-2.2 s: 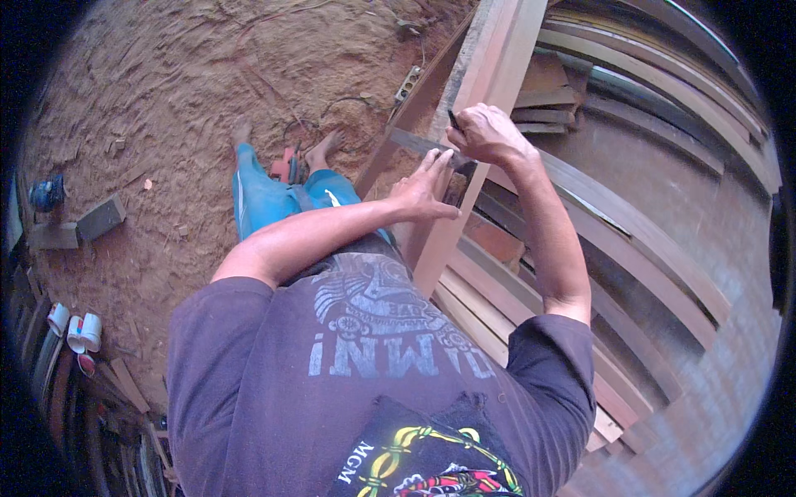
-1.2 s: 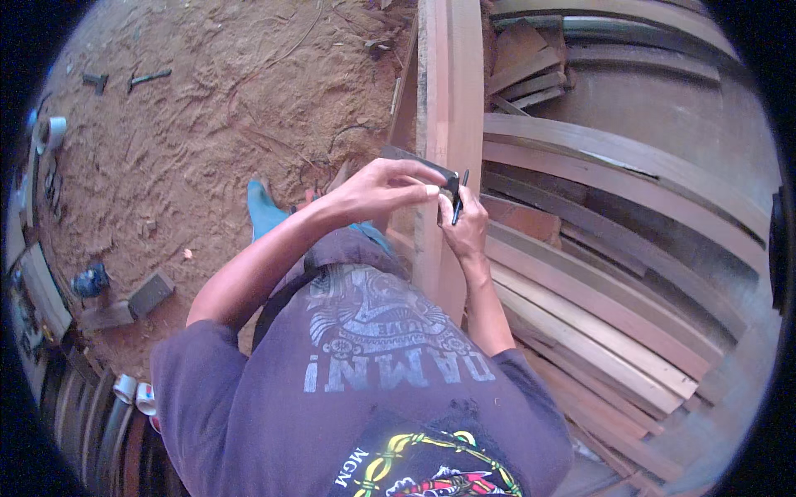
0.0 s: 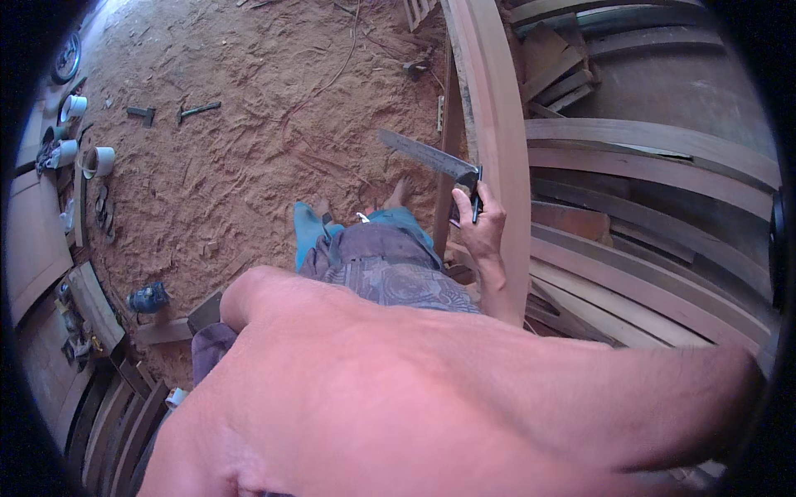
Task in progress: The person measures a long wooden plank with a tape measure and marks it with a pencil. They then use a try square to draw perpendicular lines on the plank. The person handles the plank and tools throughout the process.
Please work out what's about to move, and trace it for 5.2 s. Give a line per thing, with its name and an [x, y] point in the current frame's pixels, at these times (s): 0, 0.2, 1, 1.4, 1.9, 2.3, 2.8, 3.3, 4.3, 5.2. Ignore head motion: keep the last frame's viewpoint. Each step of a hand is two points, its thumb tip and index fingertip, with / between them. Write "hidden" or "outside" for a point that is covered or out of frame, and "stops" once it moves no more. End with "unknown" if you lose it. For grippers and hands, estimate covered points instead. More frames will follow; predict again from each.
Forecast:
metal try square: [440, 160] [439, 158] [472, 135] [480, 94] [476, 115] [484, 129] [478, 113] [477, 111] [470, 112] [468, 111]
black pencil: [478, 194] [477, 194] [516, 170] [518, 111] [513, 130] [521, 149] [511, 123] [511, 125] [477, 84] [476, 92]
left hand: outside/[568, 489] outside/[576, 493] [451, 148]/[474, 124] [496, 159]/[468, 129] [465, 152]/[448, 128] [481, 175]/[465, 147] [506, 162]/[477, 116] [503, 157]/[477, 115] [517, 155]/[479, 110] [517, 156]/[481, 112]
right hand: [457, 191]/[466, 186] [457, 191]/[465, 185] [498, 167]/[504, 159] [502, 112]/[507, 105] [497, 131]/[504, 124] [505, 147]/[513, 141] [496, 124]/[505, 121] [496, 122]/[506, 120] [465, 87]/[481, 91] [466, 93]/[475, 94]

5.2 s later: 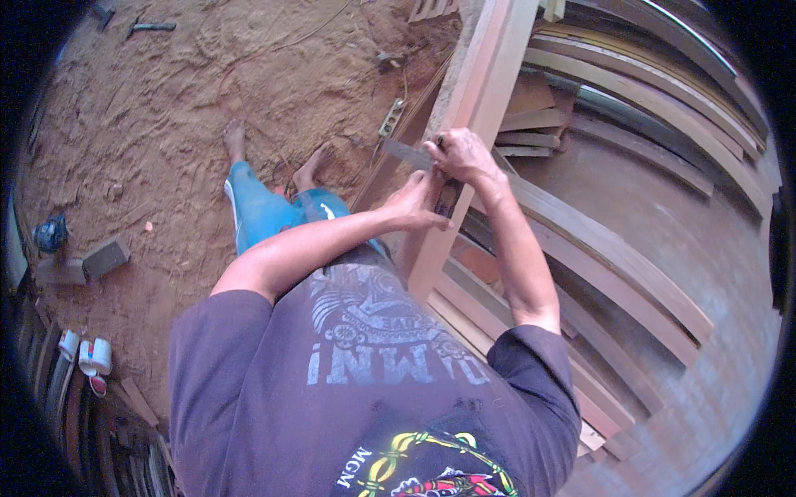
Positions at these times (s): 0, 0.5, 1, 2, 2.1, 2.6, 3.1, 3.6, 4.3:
metal try square: [420, 159] [431, 168] [441, 130] [442, 137] [442, 137] [442, 133] [442, 133] [444, 133] [431, 124]
black pencil: [440, 145] [456, 201] [469, 161] [469, 176] [469, 176] [468, 171] [468, 169] [471, 167] [442, 99]
left hand: [447, 229]/[433, 162] [433, 225]/[425, 163] [439, 188]/[429, 129] [447, 197]/[442, 136] [447, 195]/[443, 135] [449, 189]/[443, 132] [445, 188]/[442, 131] [450, 190]/[442, 129] [463, 193]/[445, 130]
right hand: [428, 144]/[438, 145] [437, 199]/[453, 193] [452, 154]/[465, 155] [450, 169]/[465, 165] [451, 168]/[465, 163] [450, 164]/[463, 162] [452, 162]/[463, 160] [456, 163]/[466, 155] [426, 103]/[451, 110]

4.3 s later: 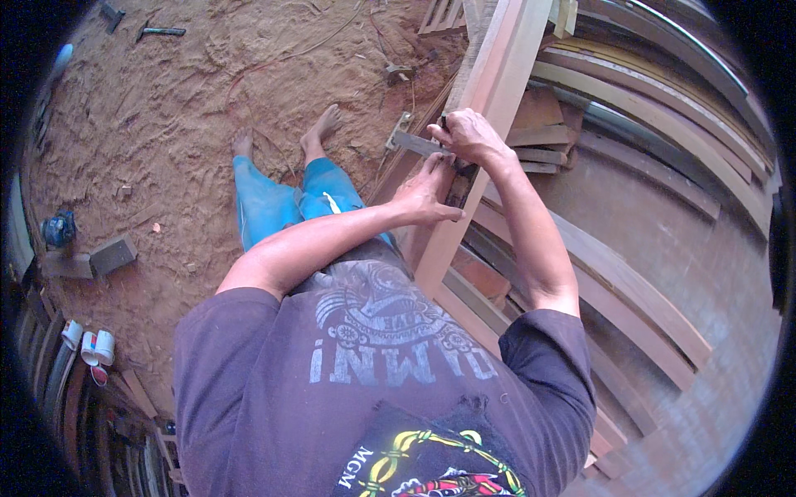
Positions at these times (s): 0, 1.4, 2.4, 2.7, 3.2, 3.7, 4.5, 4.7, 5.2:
black pencil: [444, 123] [476, 189] [474, 188] [473, 187] [473, 187] [507, 153] [440, 118] [466, 126] [465, 185]
left hand: [460, 218]/[446, 153] [451, 216]/[443, 154] [452, 211]/[447, 149] [451, 210]/[447, 148] [452, 210]/[447, 149] [460, 215]/[448, 150] [460, 218]/[449, 152] [459, 220]/[447, 154] [441, 211]/[435, 148]
right hand: [427, 127]/[452, 134] [452, 187]/[465, 181] [455, 180]/[466, 179] [454, 180]/[466, 178] [454, 179]/[466, 176] [487, 140]/[488, 132] [426, 123]/[451, 128] [454, 129]/[471, 134] [447, 184]/[461, 178]

